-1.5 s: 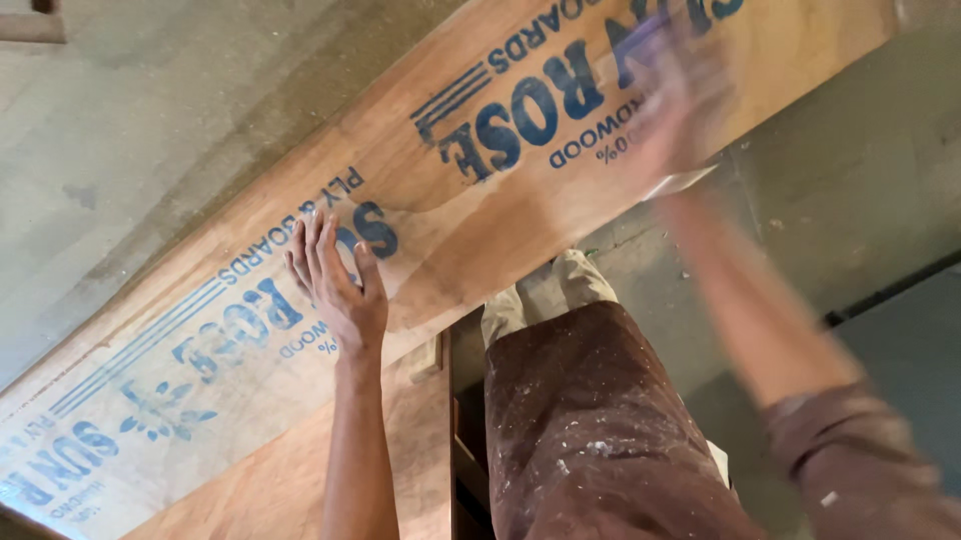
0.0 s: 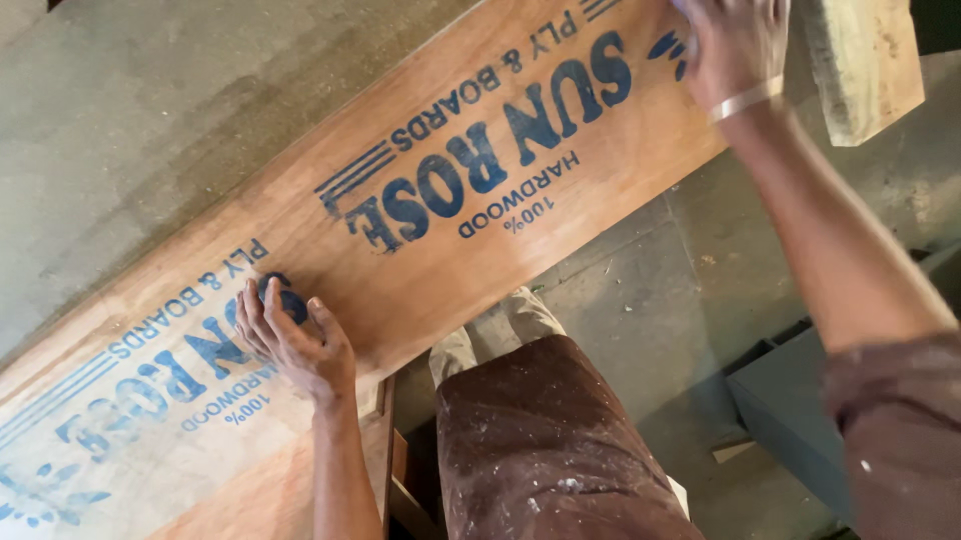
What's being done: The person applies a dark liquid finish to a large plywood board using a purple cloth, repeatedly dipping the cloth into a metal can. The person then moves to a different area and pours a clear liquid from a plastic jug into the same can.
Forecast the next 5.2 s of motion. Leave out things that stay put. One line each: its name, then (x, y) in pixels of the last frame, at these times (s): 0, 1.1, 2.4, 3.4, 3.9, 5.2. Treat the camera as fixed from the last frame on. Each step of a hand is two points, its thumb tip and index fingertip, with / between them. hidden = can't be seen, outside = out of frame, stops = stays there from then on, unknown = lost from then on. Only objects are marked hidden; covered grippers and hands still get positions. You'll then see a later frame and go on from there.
purple cloth: hidden (174, 486) hidden (261, 266) (267, 332) (158, 493)
left hand: (312, 299)/(273, 279) outside/(65, 538) (383, 257)/(318, 233) (304, 356)/(237, 369) (244, 442)/(201, 457) outside/(167, 514)

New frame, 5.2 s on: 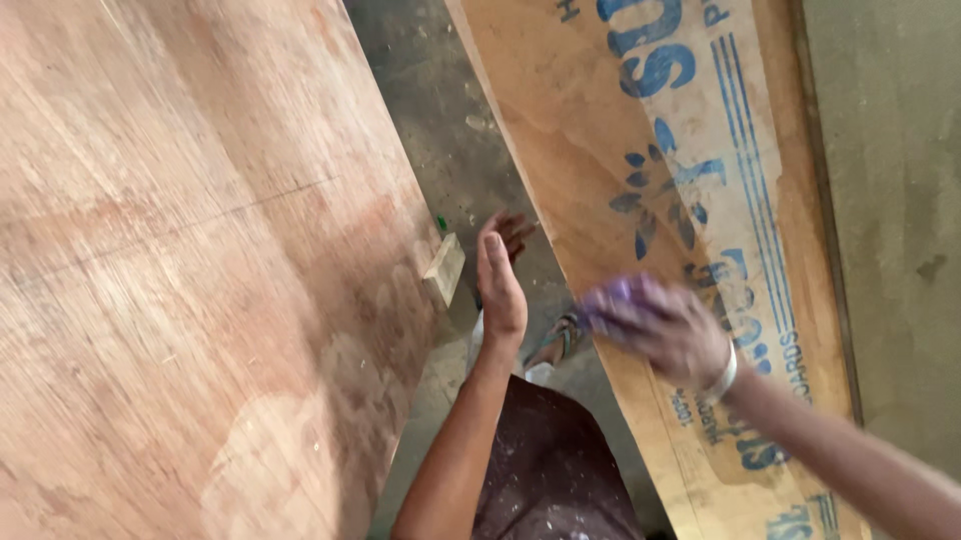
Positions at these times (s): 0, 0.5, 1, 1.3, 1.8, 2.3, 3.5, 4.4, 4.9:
purple cloth: (619, 306) (621, 175) (624, 34) (724, 374) (683, 67) hidden (618, 260) (751, 397) (806, 510)
left hand: (489, 236)/(506, 210) (505, 213)/(520, 185) (548, 196)/(509, 156) (625, 218)/(601, 168) (623, 227)/(603, 183) (632, 256)/(617, 213) (604, 434)/(587, 396) (742, 449)/(757, 403) (744, 462)/(778, 430)

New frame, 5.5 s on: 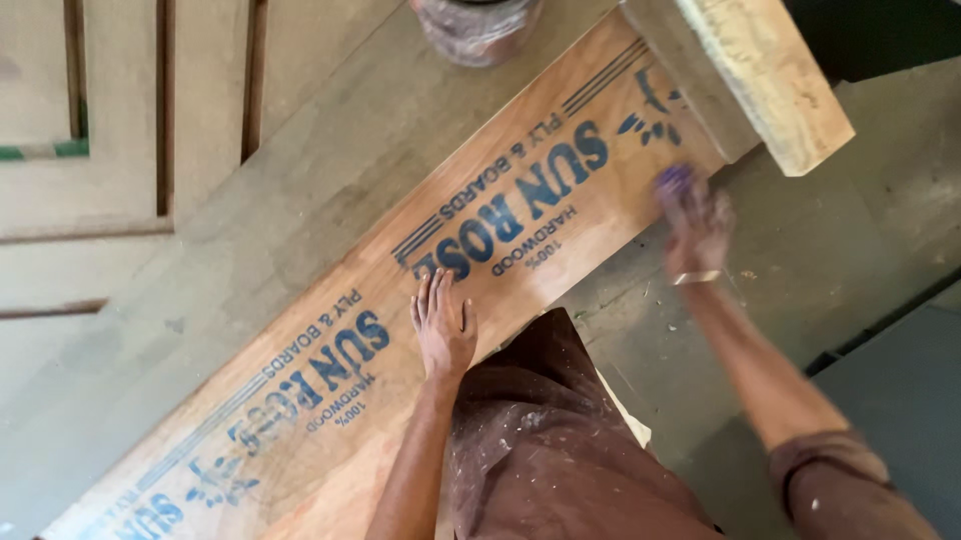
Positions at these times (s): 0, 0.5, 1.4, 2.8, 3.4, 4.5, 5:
purple cloth: (674, 185) (550, 281) (609, 37) (468, 143) (456, 124) outside (172, 391)
open metal can: (478, 27) (478, 27) (478, 27) (353, 169) (308, 407) (248, 501) (278, 497)
left hand: (467, 300)/(447, 271) (524, 237)/(520, 218) (536, 162)/(529, 147) (377, 215)/(365, 198) (318, 456)/(311, 430) outside outside
right hand: (671, 227)/(660, 184) (568, 300)/(539, 285) (608, 48)/(615, 15) (487, 163)/(459, 151) (487, 146)/(446, 134) (40, 520)/(29, 534) (208, 397)/(170, 405)

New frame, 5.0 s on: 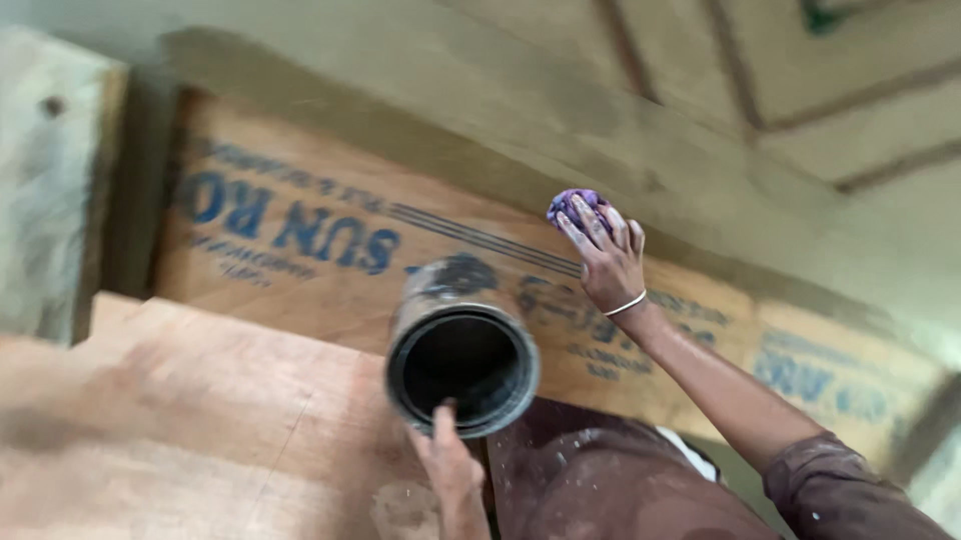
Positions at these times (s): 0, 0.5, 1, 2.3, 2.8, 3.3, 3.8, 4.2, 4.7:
purple cloth: (575, 210) (822, 274) (954, 318) (911, 488) outside outside hidden hidden hidden
open metal can: (461, 353) (368, 333) (490, 292) (763, 426) (821, 493) outside outside outside outside
left hand: (446, 405)/(420, 380) (383, 384)/(377, 368) (506, 326)/(492, 301) (792, 486)/(782, 433) outside/(865, 490) outside/(878, 533) outside/(918, 534) outside outside
right hand: (588, 251)/(561, 217) (789, 310)/(824, 273) (913, 340)/(957, 317) (951, 494)/(923, 460) outside outside outside outside outside

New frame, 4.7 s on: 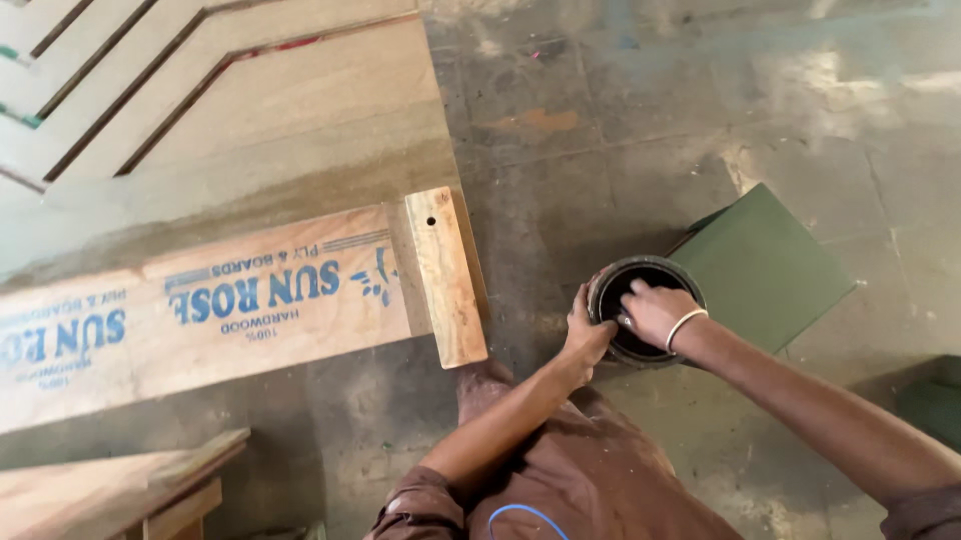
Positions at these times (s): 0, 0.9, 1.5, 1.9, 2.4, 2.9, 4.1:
purple cloth: hidden (606, 154) (499, 77) (432, 29) outside (391, 9) (417, 14)
open metal can: (646, 310) (597, 161) (518, 57) (414, 32) (325, 54) (299, 65) (284, 80)
left hand: (612, 326)/(582, 283) (578, 192)/(539, 168) (510, 101)/(461, 81) (426, 72)/(376, 85) (349, 93)/(309, 117) (330, 109)/(302, 124) (393, 65)/(380, 51)
right hand: (622, 318)/(633, 310) (600, 155)/(588, 151) (533, 91)/(526, 89) (435, 26)/(421, 37) outside (401, 17)/(382, 6) (423, 16)/(409, 7)

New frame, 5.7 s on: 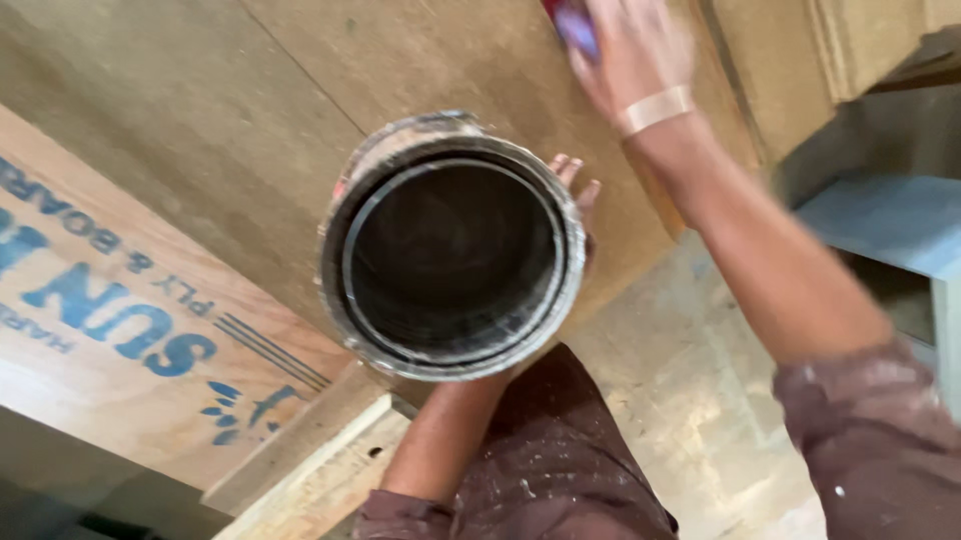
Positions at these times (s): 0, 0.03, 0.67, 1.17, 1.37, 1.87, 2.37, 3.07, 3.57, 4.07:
purple cloth: (575, 29) (599, 69) (653, 130) (588, 41) (698, 220) (617, 325) (607, 277) (596, 224) (774, 148) (717, 46)
left hand: (578, 231)/(591, 183) (578, 230)/(591, 183) (592, 186)/(593, 141) (581, 189)/(587, 132) (578, 191)/(591, 133) (601, 260)/(579, 219) (570, 315)/(569, 275) (568, 283)/(575, 248) (607, 199)/(622, 160) (614, 118)/(623, 72)
right hand: (580, 58)/(596, 24) (598, 90)/(614, 59) (662, 147)/(628, 110) (651, 112)/(593, 83) (714, 242)/(684, 226) (669, 348)/(626, 298) (441, 256)/(435, 233) (618, 196)/(580, 188) (764, 161)/(765, 112) (720, 85)/(732, 47)

